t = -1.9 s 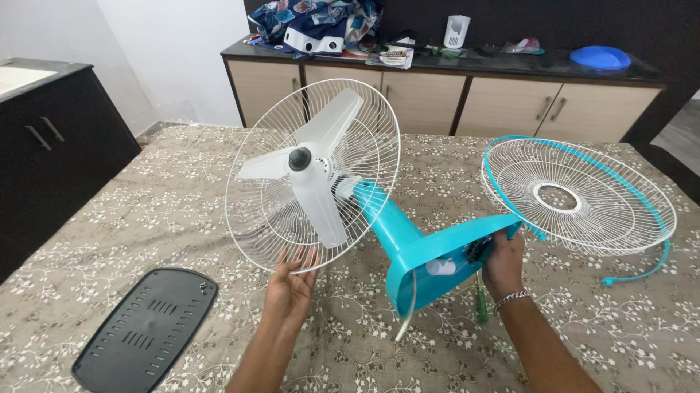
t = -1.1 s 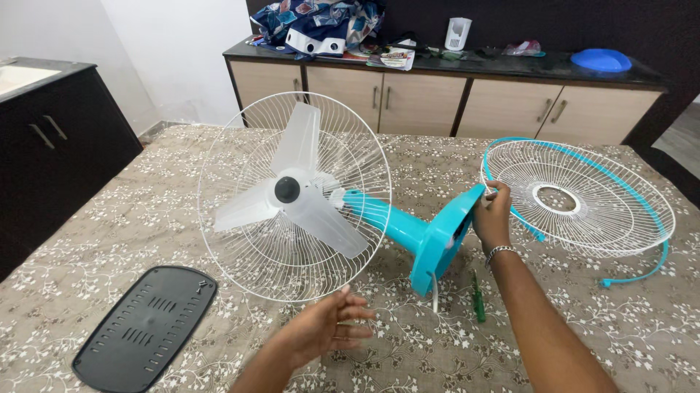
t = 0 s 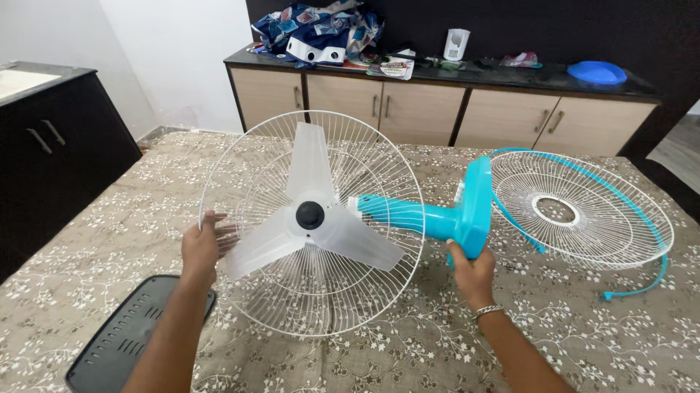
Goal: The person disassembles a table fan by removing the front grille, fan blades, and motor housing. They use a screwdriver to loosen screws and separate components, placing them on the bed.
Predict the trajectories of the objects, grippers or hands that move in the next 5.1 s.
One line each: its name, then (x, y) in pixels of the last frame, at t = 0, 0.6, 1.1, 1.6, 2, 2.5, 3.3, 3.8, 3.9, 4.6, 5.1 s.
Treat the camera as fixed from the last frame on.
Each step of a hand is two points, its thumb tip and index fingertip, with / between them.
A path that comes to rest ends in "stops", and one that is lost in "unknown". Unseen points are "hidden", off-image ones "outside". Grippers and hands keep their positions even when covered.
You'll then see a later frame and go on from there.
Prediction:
turquoise table fan with white rear grille: (352, 207) (364, 214) stops
translucent three-blade propeller: (311, 217) (345, 236) (342, 239) (350, 239) (349, 243) (349, 242) (340, 236) stops
black blade cap: (310, 215) (348, 235) (344, 237) (349, 239) (347, 244) (347, 244) (341, 238) stops
left hand: (208, 214)/(225, 218) (222, 254)/(237, 251) (293, 247)/(288, 224) (350, 256)/(358, 230) (348, 258)/(355, 237) (347, 256)/(353, 238) (353, 251)/(344, 230) (325, 256)/(305, 206) (323, 257)/(309, 223) (328, 266)/(318, 248) (349, 264)/(318, 250)
right hand: (449, 243)/(453, 252) (466, 219)/(472, 214) (416, 230)/(430, 217) (384, 243)/(388, 232) (381, 247)/(387, 241) (377, 252)/(384, 247) (391, 247)/(378, 205) (369, 232)/(377, 220) (363, 240)/(366, 222) (338, 259)/(356, 231) (375, 225)/(390, 234)

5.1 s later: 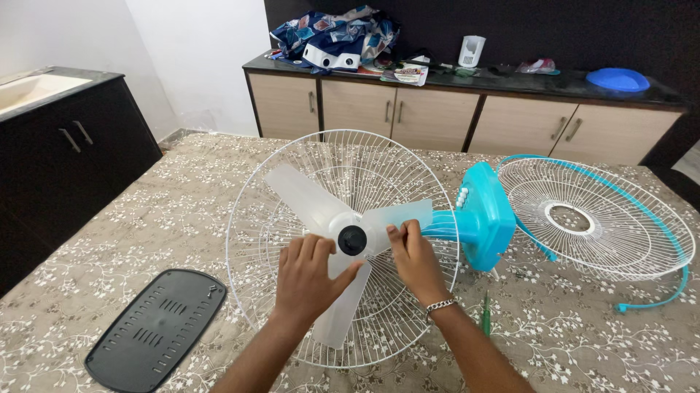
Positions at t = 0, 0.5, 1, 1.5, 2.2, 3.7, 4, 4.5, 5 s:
left hand: (360, 266)/(329, 252) (373, 235)/(338, 236) (360, 257)/(348, 237) (342, 228)/(340, 194) (335, 242)/(322, 217) (330, 246)/(319, 239) (351, 219)/(361, 194) (327, 218)/(311, 184) (338, 229)/(342, 195)
right hand: (387, 229)/(401, 239) (390, 246)/(384, 245) (378, 201)/(370, 189) (348, 239)/(347, 224) (358, 255)/(343, 238) (349, 256)/(367, 245) (344, 258)/(349, 245) (346, 253)/(347, 239) (346, 262)/(362, 238)

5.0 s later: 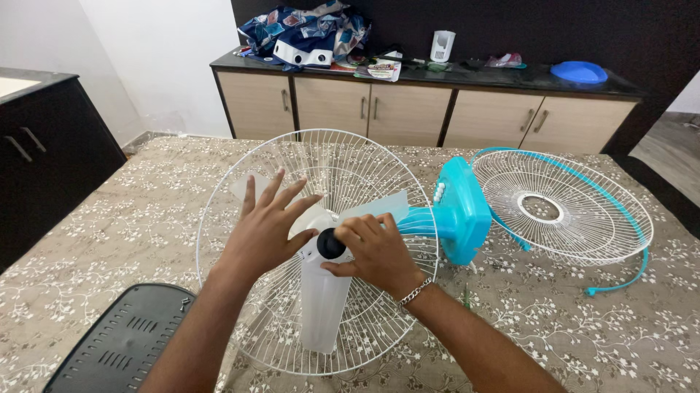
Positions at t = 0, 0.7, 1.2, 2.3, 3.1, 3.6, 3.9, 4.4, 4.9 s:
translucent three-blade propeller: (326, 241) (331, 241) (327, 240) (323, 232) (332, 228) (350, 214) (369, 221) (547, 148) (548, 210)
black blade cap: (331, 243) (335, 241) (333, 239) (506, 181) (521, 208) (533, 230) (533, 230) hidden hidden
left hand: (315, 232)/(318, 197) (315, 235)/(276, 198) (318, 229)/(305, 215) (332, 244)/(330, 232) (336, 232)/(334, 211) (334, 223)/(336, 197) (352, 257)/(344, 213) (237, 224)/(213, 200) (206, 231)/(217, 226)
right hand: (325, 265)/(340, 240) (315, 253)/(351, 237) (315, 257)/(340, 228) (493, 182)/(515, 177) (520, 225)/(551, 218) (408, 260)/(415, 239) (399, 265)/(394, 257) (559, 208)/(568, 189) (555, 230)/(558, 219)

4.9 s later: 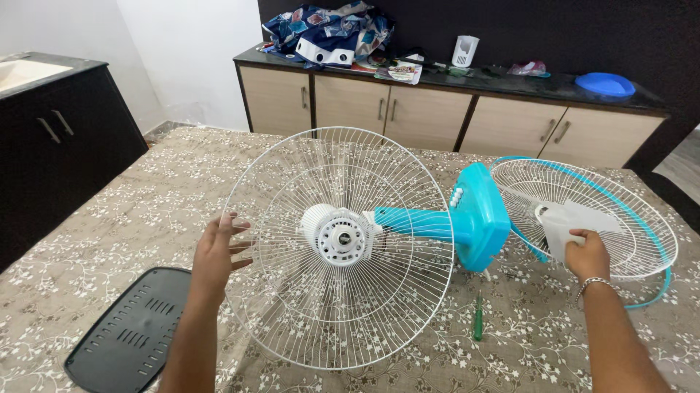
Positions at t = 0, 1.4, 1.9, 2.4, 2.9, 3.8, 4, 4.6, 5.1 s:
white grille lock nut: (343, 238) (342, 222) (347, 225) (338, 234) (339, 235) (333, 236) stops
left hand: (227, 221)/(236, 217) (220, 215)/(238, 204) (223, 221)/(235, 192) (230, 237)/(227, 203) (324, 246)/(325, 219) (340, 249)/(334, 221) (337, 263)/(339, 224) (333, 251)/(333, 227) (341, 252)/(341, 215)
right hand: (570, 242)/(574, 232) (480, 215)/(492, 218) (481, 225)/(497, 223) (483, 229)/(514, 231) (385, 249)/(388, 240) (335, 244)/(341, 235) (334, 245)/(340, 237) stops

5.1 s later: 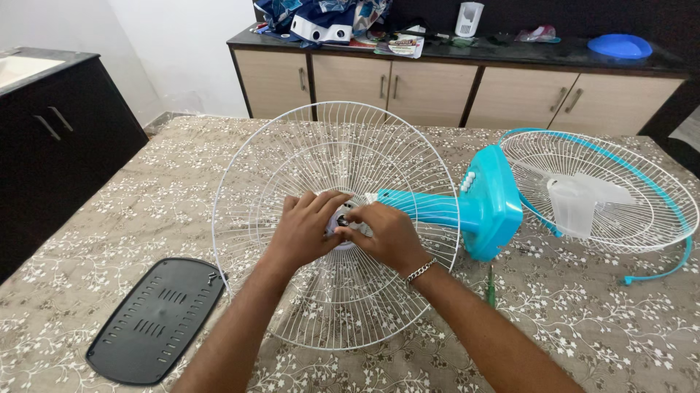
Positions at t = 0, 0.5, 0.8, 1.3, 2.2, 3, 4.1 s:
left hand: (349, 235)/(347, 197) (342, 237)/(349, 217) (347, 236)/(346, 215) (342, 230)/(348, 216) (350, 240)/(350, 201) (337, 239)/(351, 207) (348, 229)/(333, 201)
right hand: (340, 234)/(350, 219) (307, 290)/(295, 264) outside/(219, 389) (315, 256)/(314, 230) (342, 234)/(340, 227) (343, 230)/(342, 219) (346, 223)/(346, 213)

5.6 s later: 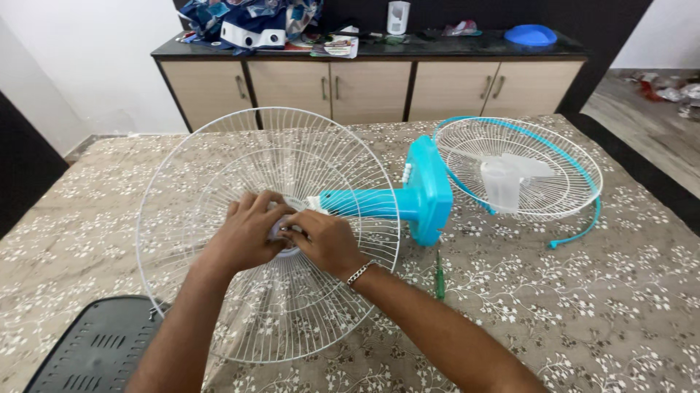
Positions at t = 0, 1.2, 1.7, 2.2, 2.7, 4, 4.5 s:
left hand: (283, 247)/(292, 211) (288, 232)/(276, 211) (287, 253)/(292, 216) (289, 253)/(290, 214) (299, 250)/(284, 214) (298, 246)/(284, 214) (293, 258)/(266, 211)

